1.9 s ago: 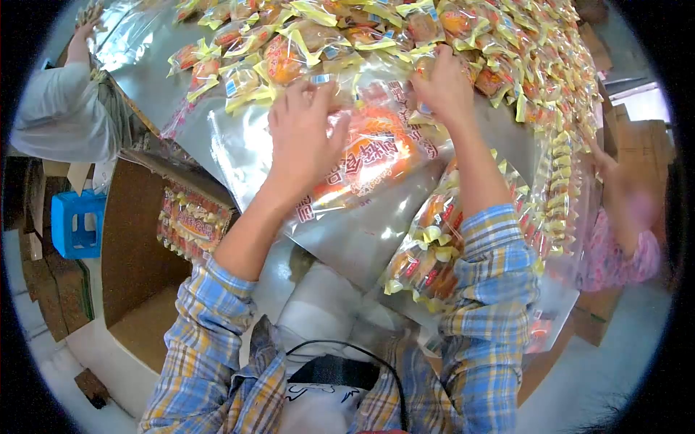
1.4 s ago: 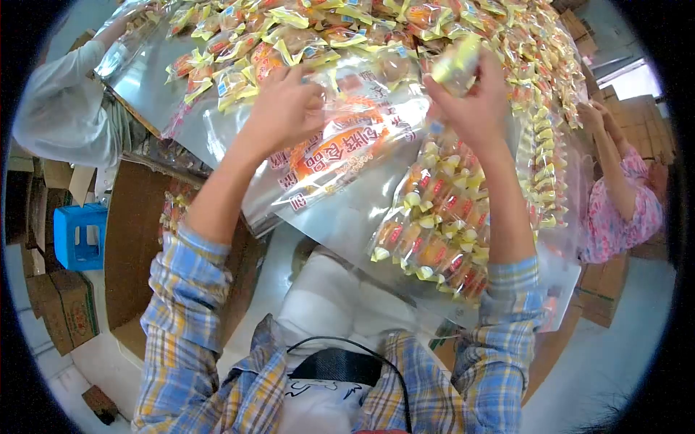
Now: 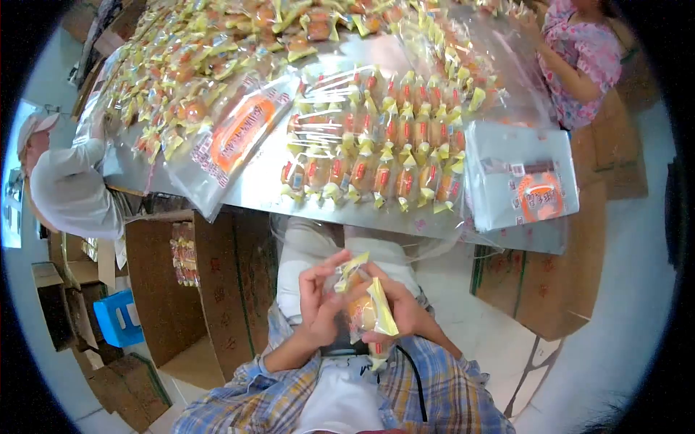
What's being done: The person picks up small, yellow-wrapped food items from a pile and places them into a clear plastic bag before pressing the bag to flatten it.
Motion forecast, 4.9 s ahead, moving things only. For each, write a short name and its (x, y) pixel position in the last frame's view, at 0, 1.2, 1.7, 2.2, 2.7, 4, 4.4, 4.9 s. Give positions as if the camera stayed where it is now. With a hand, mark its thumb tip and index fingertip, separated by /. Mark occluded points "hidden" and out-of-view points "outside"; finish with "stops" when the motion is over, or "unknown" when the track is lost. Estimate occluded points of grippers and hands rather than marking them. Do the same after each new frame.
bunch of yellow-wrapped snack cakes: (366, 307) (397, 317) (402, 306) (416, 262) (416, 246) (397, 234) (395, 237) (403, 221)
left hand: (345, 300)/(329, 273) (357, 214)/(359, 183) (357, 202)/(365, 182) (362, 197)/(368, 176) (379, 199)/(387, 183) (381, 205)/(383, 192) (380, 203)/(380, 189) (378, 201)/(378, 188)
right hand: (360, 343)/(349, 278) (392, 338)/(391, 299) (397, 326)/(399, 289) (405, 283)/(412, 244) (413, 272)/(413, 231) (388, 259)/(393, 225) (386, 261)/(392, 224) (398, 234)/(407, 207)

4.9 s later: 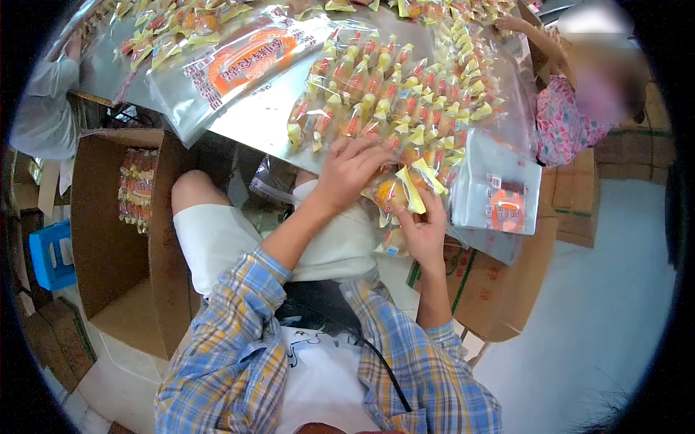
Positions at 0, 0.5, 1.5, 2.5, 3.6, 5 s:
bunch of yellow-wrapped snack cakes: (402, 195) (407, 183) (407, 173) (404, 209) (426, 207) (399, 183)
left hand: (383, 169)/(389, 157) (377, 167)/(387, 157) (377, 195)/(389, 151) (383, 210)/(396, 190) (363, 211)/(382, 197) (379, 157)/(394, 142)
right hand: (395, 207)/(409, 183) (393, 191)/(413, 177) (400, 199)/(432, 168) (399, 227)/(410, 198) (420, 219)/(433, 210) (379, 201)/(406, 160)

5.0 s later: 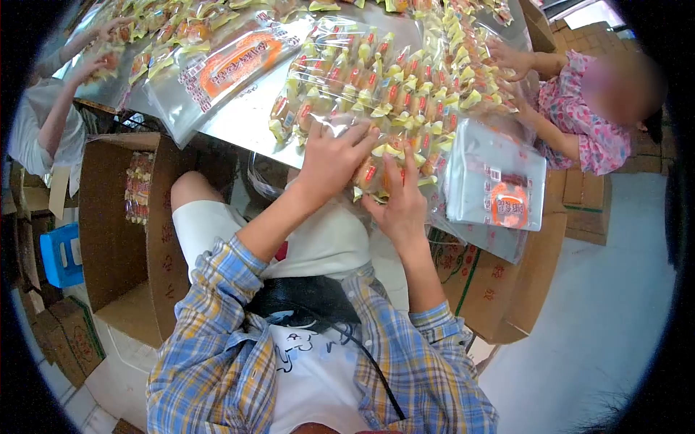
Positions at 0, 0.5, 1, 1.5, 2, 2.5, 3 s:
bunch of yellow-wrapped snack cakes: (381, 176) (382, 161) (390, 151) (393, 172) (392, 171) (398, 171) (395, 166)
left hand: (361, 150)/(375, 133) (352, 140)/(370, 121) (350, 157)/(371, 136) (365, 164)/(377, 137) (367, 158)/(376, 133) (375, 154)/(393, 130) (383, 141)/(389, 130)
right hand: (363, 195)/(385, 151) (385, 184)/(393, 142) (369, 171)/(387, 129) (388, 184)/(412, 150) (388, 187)/(419, 158) (387, 192)/(418, 159) (396, 185)/(416, 151)

